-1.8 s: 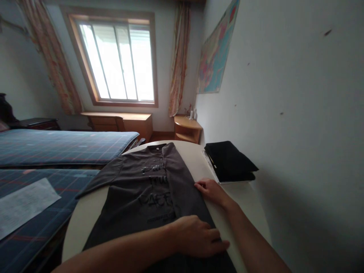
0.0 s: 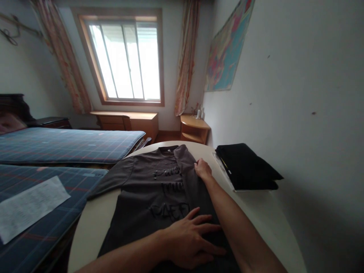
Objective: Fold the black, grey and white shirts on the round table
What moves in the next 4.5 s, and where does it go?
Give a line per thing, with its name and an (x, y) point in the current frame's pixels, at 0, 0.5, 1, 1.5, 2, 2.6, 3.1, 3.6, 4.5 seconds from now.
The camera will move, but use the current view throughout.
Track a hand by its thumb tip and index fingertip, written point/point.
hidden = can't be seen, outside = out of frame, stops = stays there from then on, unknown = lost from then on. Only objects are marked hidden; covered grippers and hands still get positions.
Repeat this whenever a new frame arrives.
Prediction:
dark grey T-shirt: (165, 199) (177, 200) (174, 206) stops
left hand: (213, 262)/(227, 256) outside/(252, 269) (152, 173)/(153, 168) (128, 173)/(123, 169) (152, 169)/(158, 157) (161, 183)/(164, 182) (154, 179)/(158, 177) (146, 177)/(146, 170) (157, 178)/(161, 172)
right hand: (195, 163)/(197, 163) (209, 165)/(210, 163) (194, 170)/(198, 164) (179, 181)/(181, 171) (178, 180)/(180, 171) (176, 178)/(170, 168) (173, 164)/(172, 162) (171, 169)/(171, 166) (164, 163)/(165, 156)

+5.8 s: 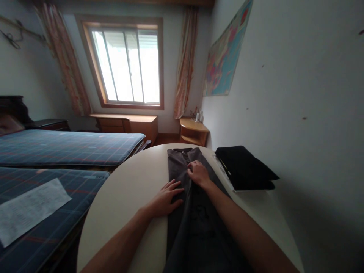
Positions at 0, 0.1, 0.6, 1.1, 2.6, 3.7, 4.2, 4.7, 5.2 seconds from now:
dark grey T-shirt: (192, 205) (193, 206) (193, 209) (191, 206) (190, 214) (192, 217) (196, 217) (198, 213) (197, 211)
left hand: (181, 202)/(185, 190) (181, 204)/(186, 190) (175, 188)/(176, 181) (172, 183)/(174, 176) (181, 217)/(180, 202) (183, 208)/(190, 199) (187, 218)/(196, 207) (191, 245)/(199, 245) (196, 254)/(206, 257)
right hand: (188, 170)/(188, 167) (188, 172)/(192, 172) (192, 185)/(191, 176) (188, 187)/(188, 178) (198, 203)/(193, 192) (189, 208)/(184, 204) (198, 203)/(194, 202) (207, 217)/(199, 214) (203, 217)/(196, 214)

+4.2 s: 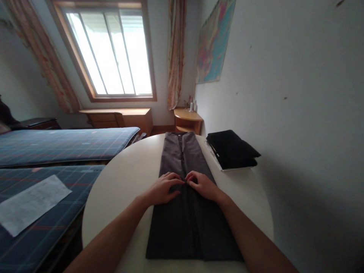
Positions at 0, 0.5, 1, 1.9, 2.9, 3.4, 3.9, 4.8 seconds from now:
dark grey T-shirt: (187, 193) (188, 189) (187, 188) (186, 191) (185, 188) (184, 184) (187, 187) (185, 183)
left hand: (179, 194)/(187, 185) (181, 214)/(188, 213) (186, 220)/(193, 221) (178, 188)/(179, 173) (180, 194)/(179, 176) (180, 193)/(178, 177) (185, 268)/(184, 238) (153, 220)/(168, 212)
right hand: (188, 182)/(185, 181) (196, 192)/(189, 190) (192, 193)/(187, 190) (185, 182)/(183, 172) (174, 165)/(176, 158) (179, 192)/(180, 178) (196, 266)/(186, 219) (228, 232)/(209, 216)

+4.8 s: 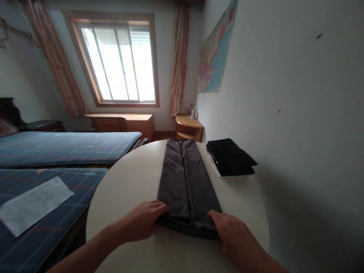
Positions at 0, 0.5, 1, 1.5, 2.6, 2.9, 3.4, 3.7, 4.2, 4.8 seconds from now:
dark grey T-shirt: (185, 188) (187, 197) (185, 181) (185, 180) (185, 206) (184, 196) (184, 186) (184, 183) (183, 187) (181, 215)
left hand: (154, 222)/(168, 215) (157, 242)/(169, 240) (167, 168)/(173, 161) (168, 216)/(175, 209) (162, 200)/(164, 197) (168, 176)/(168, 175) (169, 173)/(172, 168) (174, 204)/(175, 195) (163, 224)/(167, 222) (166, 187)/(169, 180)
right hand: (225, 237)/(207, 221) (222, 256)/(215, 255) (202, 172)/(198, 164) (200, 218)/(196, 211) (201, 202)/(200, 199) (202, 180)/(201, 178) (196, 177)/(193, 171) (190, 222)/(188, 204) (197, 231)/(192, 228) (197, 190)/(194, 186)

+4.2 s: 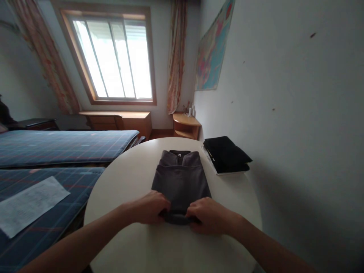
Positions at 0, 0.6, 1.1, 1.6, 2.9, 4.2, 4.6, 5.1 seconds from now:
dark grey T-shirt: (180, 184) (179, 211) (179, 207) (181, 193) (180, 196) stops
left hand: (160, 220)/(165, 219) (163, 185)/(167, 178) (160, 189)/(160, 185) (166, 152)/(166, 149) (165, 169)/(164, 163) (167, 172)/(163, 164) (169, 174)/(171, 166) (160, 167)/(160, 161)
right hand: (194, 226)/(189, 224) (194, 187)/(191, 183) (194, 186)/(194, 184) (197, 151)/(195, 151) (186, 169)/(188, 162) (188, 172)/(190, 165) (188, 169)/(191, 162) (196, 167)/(197, 159)

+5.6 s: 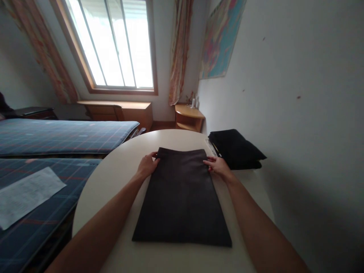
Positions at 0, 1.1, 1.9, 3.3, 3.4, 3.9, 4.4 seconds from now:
dark grey T-shirt: (182, 194) (182, 172) (181, 191) (180, 183) (180, 182) (180, 180) (181, 178)
left hand: (159, 159)/(160, 153) (157, 151)/(156, 149) (152, 166)/(157, 162) (156, 166)/(157, 161) (156, 166)/(157, 161) (157, 166)/(157, 161) (158, 164)/(157, 159)
right hand: (202, 161)/(204, 158) (208, 156)/(208, 152) (213, 170)/(212, 167) (204, 170)/(200, 162) (204, 169)/(201, 162) (205, 164)/(201, 159) (205, 163)/(203, 158)

